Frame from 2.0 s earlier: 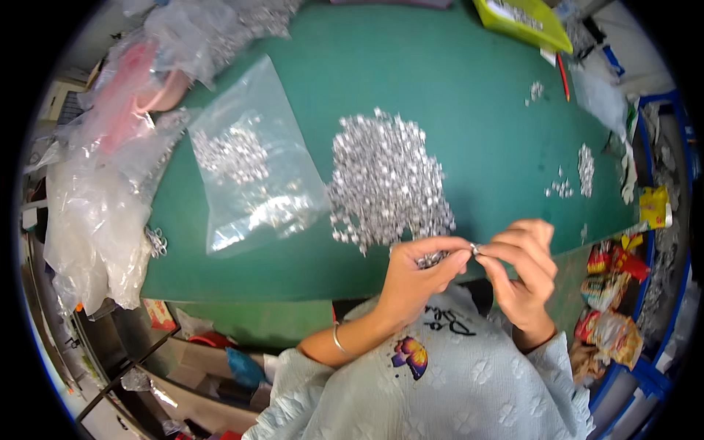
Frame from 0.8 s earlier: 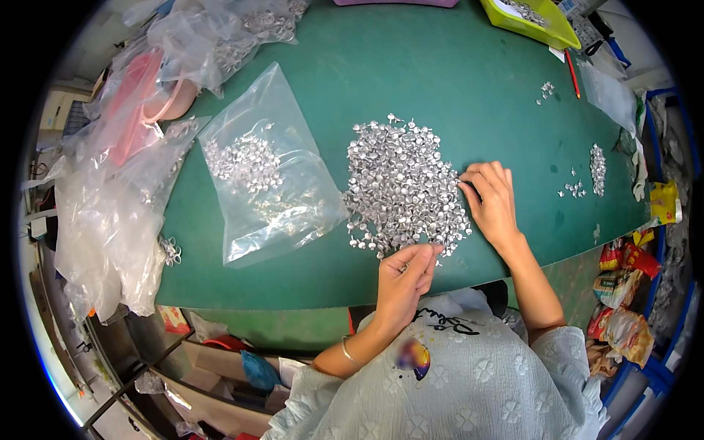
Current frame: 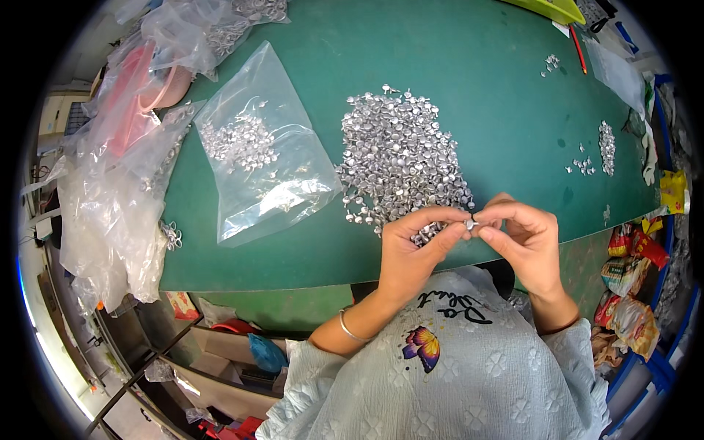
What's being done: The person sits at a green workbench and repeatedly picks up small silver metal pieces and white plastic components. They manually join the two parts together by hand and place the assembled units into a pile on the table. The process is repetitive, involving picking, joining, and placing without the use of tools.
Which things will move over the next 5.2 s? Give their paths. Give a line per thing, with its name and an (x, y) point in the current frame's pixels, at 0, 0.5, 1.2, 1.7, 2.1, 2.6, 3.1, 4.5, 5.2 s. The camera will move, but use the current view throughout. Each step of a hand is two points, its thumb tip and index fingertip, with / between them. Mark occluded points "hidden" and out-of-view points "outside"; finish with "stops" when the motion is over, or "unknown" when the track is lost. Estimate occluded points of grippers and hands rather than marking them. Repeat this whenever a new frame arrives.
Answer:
handful of small silver metal pieces: (427, 233) (436, 255) (441, 257) (463, 263) (465, 265) (468, 270) (467, 281) (480, 275) (432, 244)
small silver metal piece: (471, 224) (483, 240) (491, 244) (518, 256) (520, 261) (524, 268) (526, 276) (534, 263) hidden
left hand: (460, 229)/(464, 217) (468, 246)/(474, 235) (477, 251)/(480, 241) (500, 263)/(505, 252) (501, 265)/(506, 255) (502, 268)/(510, 261) (505, 274)/(515, 267) (517, 266)/(528, 253) (459, 235)/(462, 226)
right hand: (481, 235)/(478, 217) (484, 244)/(487, 230) (490, 249)/(493, 236) (510, 261)/(520, 249) (511, 266)/(522, 254) (512, 274)/(527, 262) (513, 276)/(526, 269) (523, 260)/(538, 257) (555, 178)/(562, 173)

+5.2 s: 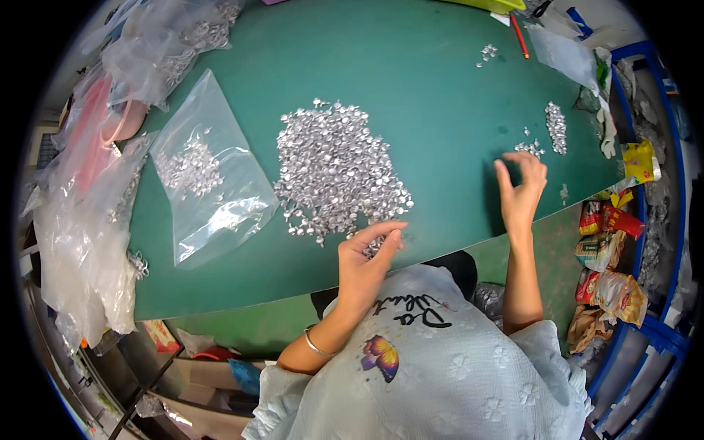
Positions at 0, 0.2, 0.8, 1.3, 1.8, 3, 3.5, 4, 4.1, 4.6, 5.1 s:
handful of small silver metal pieces: (374, 246) (373, 257) (375, 260) (357, 271) (359, 277) (356, 276) (222, 224) hidden hidden hidden hidden
cluster of small silver metal pieces: hidden hidden hidden (385, 193) (426, 188) stops
small silver metal piece: hidden hidden hidden hidden hidden hidden hidden (407, 235) (403, 249) (410, 263) (416, 264)
left hand: (399, 234)/(403, 225) (396, 244)/(401, 239) (395, 250)/(402, 244) (378, 258)/(387, 265) (363, 252)/(383, 251) (360, 251)/(373, 242) (198, 221)/(200, 198) (334, 251)/(319, 216) (389, 265)/(383, 227) (399, 271)/(400, 257) (408, 275)/(405, 264)
right hand: (499, 165)/(506, 159) (430, 199)/(430, 184) (415, 192)/(417, 186) (393, 213)/(387, 203) (454, 175)/(453, 169) (389, 203)/(388, 196) (395, 202)/(392, 196) (414, 239)/(411, 234) (414, 253)/(409, 246) (415, 270)/(415, 256) (421, 266)/(420, 256)

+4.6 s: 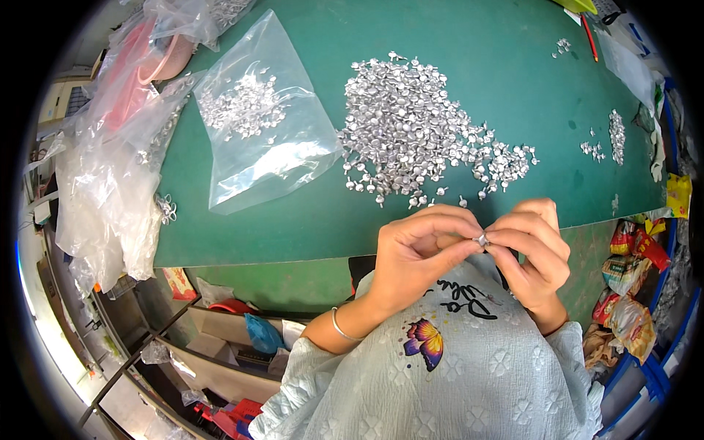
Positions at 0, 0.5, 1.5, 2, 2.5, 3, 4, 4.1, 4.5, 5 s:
small silver metal piece: hidden hidden (476, 229) (492, 244) hidden hidden hidden hidden hidden hidden
small silver metal piece: hidden hidden hidden hidden hidden (494, 187) (500, 230) (501, 232) (494, 238) hidden
small bunch of silver metal pieces: hidden hidden (445, 233) (456, 241) hidden hidden (465, 230) (467, 231) (467, 228) (472, 231)
left hand: (470, 246)/(475, 232) (477, 252)/(478, 240) (473, 238)/(478, 217) (479, 257)/(488, 236) (466, 237)/(470, 239) (457, 230)/(473, 223) (491, 236)/(498, 220) (490, 240)/(496, 222) (486, 228)/(488, 232) (476, 215)/(486, 213)
right hand: (485, 248)/(492, 233) (491, 245)/(495, 234) (481, 235)/(484, 224) (493, 252)/(502, 240) (500, 217)/(506, 212) (495, 194)/(499, 184) (504, 238)/(509, 226) (504, 239)/(511, 228) (494, 236)/(498, 232) (534, 167)/(536, 159)

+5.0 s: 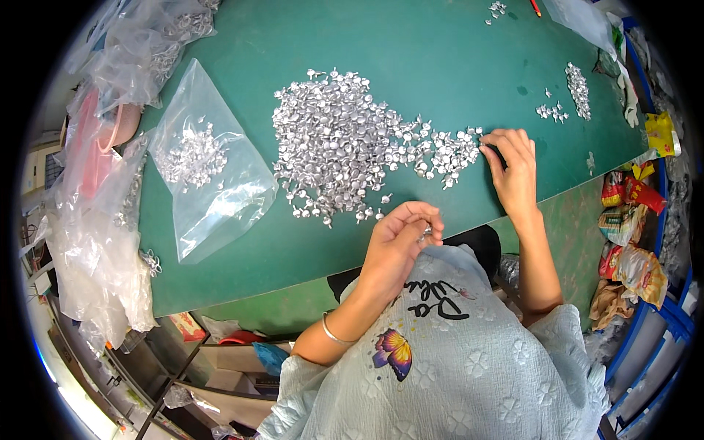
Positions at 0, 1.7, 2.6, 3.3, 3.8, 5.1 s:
small silver metal piece: (482, 144) (541, 104) hidden hidden hidden hidden
small silver metal piece: hidden hidden (464, 204) (483, 229) (485, 185) hidden
small bunch of silver metal pieces: (425, 233) hidden (427, 218) (439, 231) (426, 221) (422, 222)
left hand: (426, 216)/(436, 212) (416, 210)/(429, 196) (463, 217)/(463, 196) (468, 235)/(475, 220) (456, 217)/(459, 199) (452, 211)/(456, 195)
right hand: (486, 148)/(487, 139) (546, 108)/(549, 108) (468, 205)/(476, 198) (480, 238)/(493, 223) (494, 189)/(502, 182) (465, 204)/(466, 195)

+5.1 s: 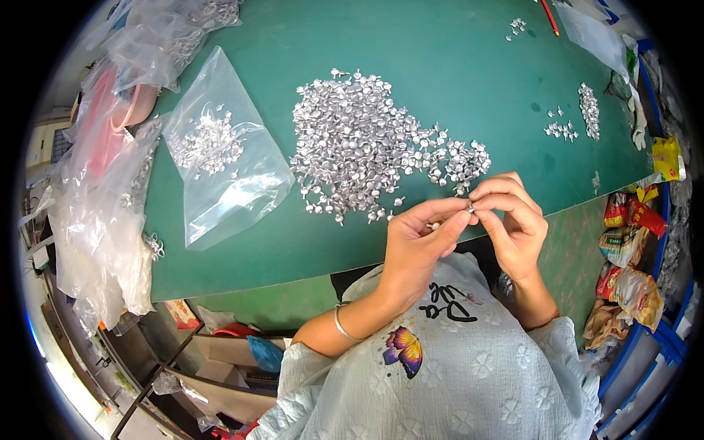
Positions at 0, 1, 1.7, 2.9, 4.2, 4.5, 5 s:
small silver metal piece: (471, 208) (478, 232) hidden hidden hidden hidden hidden
small silver metal piece: hidden hidden (487, 162) (481, 230) hidden hidden hidden
small silver metal piece: hidden hidden hidden hidden (483, 169) (478, 211) (486, 234)
small bunch of silver metal pieces: (433, 225) (437, 237) (441, 230) (444, 232) (435, 221) (439, 224) (446, 232)
left hand: (463, 218)/(468, 203) (476, 244)/(477, 223) (451, 221)/(463, 220) (474, 236)/(478, 221) (459, 216)/(465, 203) (469, 222)/(470, 207) (471, 233)/(477, 224)
right hand: (476, 212)/(478, 203) (483, 234)/(487, 225) (494, 167)/(495, 159) (484, 240)/(492, 228) (489, 175)/(492, 171) (486, 215)/(491, 209) (485, 242)/(499, 227)

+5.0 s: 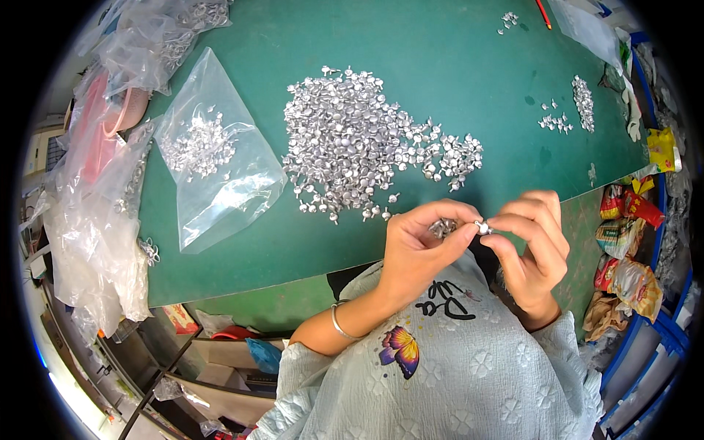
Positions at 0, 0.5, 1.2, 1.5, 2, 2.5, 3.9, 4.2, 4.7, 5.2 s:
small silver metal piece: (483, 228) (489, 236) (504, 35) stops
small silver metal piece: hidden hidden hidden hidden (474, 146) (465, 214) hidden hidden hidden hidden
small silver metal piece: hidden hidden hidden hidden hidden hidden (475, 200) (482, 214) (471, 226) hidden
small bunch of silver metal pieces: (442, 228) (444, 235) hidden hidden hidden (432, 228) (443, 211) (447, 221) (449, 220) hidden
left hand: (468, 227)/(474, 219) (472, 238)/(480, 230) (430, 203)/(444, 203) (426, 207)/(440, 201) (433, 223)/(446, 216) (459, 225)/(461, 204) (465, 210)/(465, 191) (471, 219)/(474, 207) (463, 222)/(464, 219) (458, 209)/(466, 198)
right hand: (482, 237)/(496, 221) (490, 246)/(503, 233) (511, 36)/(517, 37) (489, 114)/(490, 105) (481, 149)/(484, 146) (467, 216)/(473, 209) (484, 199)/(486, 192) (486, 218)/(492, 207) (485, 210)/(489, 202) (488, 172)/(492, 166)

